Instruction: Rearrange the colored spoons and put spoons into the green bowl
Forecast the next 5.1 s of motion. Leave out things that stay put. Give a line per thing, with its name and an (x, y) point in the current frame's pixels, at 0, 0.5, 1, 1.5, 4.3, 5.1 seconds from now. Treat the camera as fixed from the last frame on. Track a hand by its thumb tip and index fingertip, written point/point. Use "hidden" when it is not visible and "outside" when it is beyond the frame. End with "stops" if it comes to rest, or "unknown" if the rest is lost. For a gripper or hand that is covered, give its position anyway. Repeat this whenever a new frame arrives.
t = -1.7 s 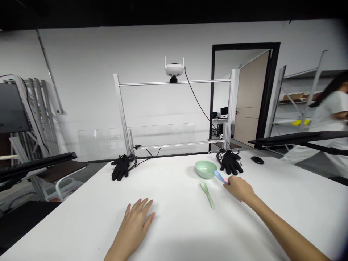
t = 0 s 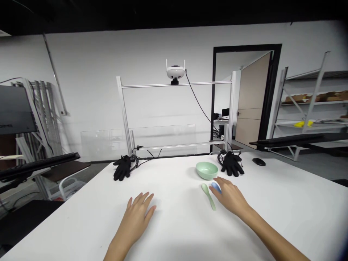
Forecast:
right hand: (212, 186)/(213, 184) (210, 195)/(209, 188) (210, 194)/(210, 189) (230, 182)/(236, 192) (210, 172)/(214, 169) (222, 187)/(222, 183)

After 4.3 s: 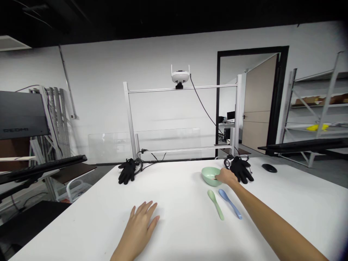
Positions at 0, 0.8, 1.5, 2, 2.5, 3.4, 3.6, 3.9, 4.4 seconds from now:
pink plastic spoon: (244, 198) (244, 198) (244, 198) (244, 198) (218, 178) (227, 178) (233, 186) (237, 196) (235, 199)
right hand: (216, 178)/(221, 175) (230, 195)/(230, 190) (230, 201)/(230, 195) (221, 176)/(224, 177) (217, 178)/(221, 175) (232, 183)/(235, 187) (240, 193)/(244, 199) (244, 201)/(248, 207) (241, 203)/(244, 209)

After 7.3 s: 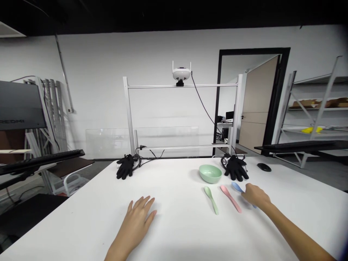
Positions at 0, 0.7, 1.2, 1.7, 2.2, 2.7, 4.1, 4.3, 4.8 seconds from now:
right hand: (245, 194)/(246, 195) (246, 197)/(247, 197) (243, 193)/(248, 198) (231, 182)/(233, 179) (223, 193)/(224, 192) (224, 192)/(223, 192) (225, 186)/(233, 196) (225, 192)/(234, 200) (234, 196)/(235, 198)

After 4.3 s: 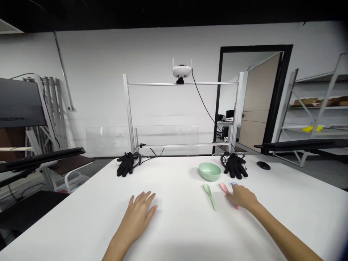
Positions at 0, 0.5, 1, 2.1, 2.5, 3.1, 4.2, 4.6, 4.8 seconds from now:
pink plastic spoon: (229, 195) (229, 191) (217, 169) hidden hidden (214, 174) stops
right hand: (224, 190)/(233, 198) (233, 193)/(234, 196) (217, 169)/(221, 174) (209, 175)/(215, 169) (211, 174)/(215, 170) (218, 172)/(221, 171) (223, 191)/(225, 186) (215, 170)/(218, 172) (212, 171)/(216, 170)

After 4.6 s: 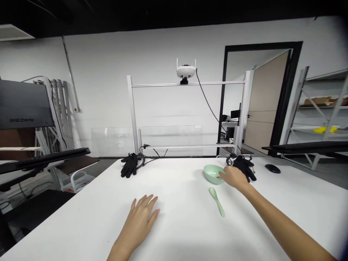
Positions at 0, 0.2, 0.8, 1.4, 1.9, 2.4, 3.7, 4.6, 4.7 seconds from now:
pink plastic spoon: (220, 176) (219, 176) (217, 175) (215, 174) (209, 196) (207, 198) stops
right hand: (221, 172)/(224, 175) (218, 174)/(222, 172) (215, 176)/(221, 172) (218, 176)/(220, 179) (213, 197)/(213, 199) (213, 200)/(212, 199) (214, 195)/(219, 197) (222, 198)/(222, 198) (223, 198)/(224, 198)

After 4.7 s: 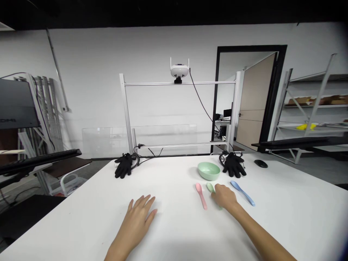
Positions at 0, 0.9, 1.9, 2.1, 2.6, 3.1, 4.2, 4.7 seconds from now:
left hand: (155, 211)/(155, 199) (156, 211)/(155, 199) (150, 202)/(150, 191) (149, 201)/(149, 190) (148, 202)/(148, 192) (149, 203)/(149, 192) stops
right hand: (216, 194)/(217, 193) (222, 194)/(223, 194) (224, 183)/(226, 178) (224, 186)/(226, 179) (225, 189)/(226, 181) (221, 186)/(223, 180) (200, 191)/(207, 207) (205, 196)/(205, 197)

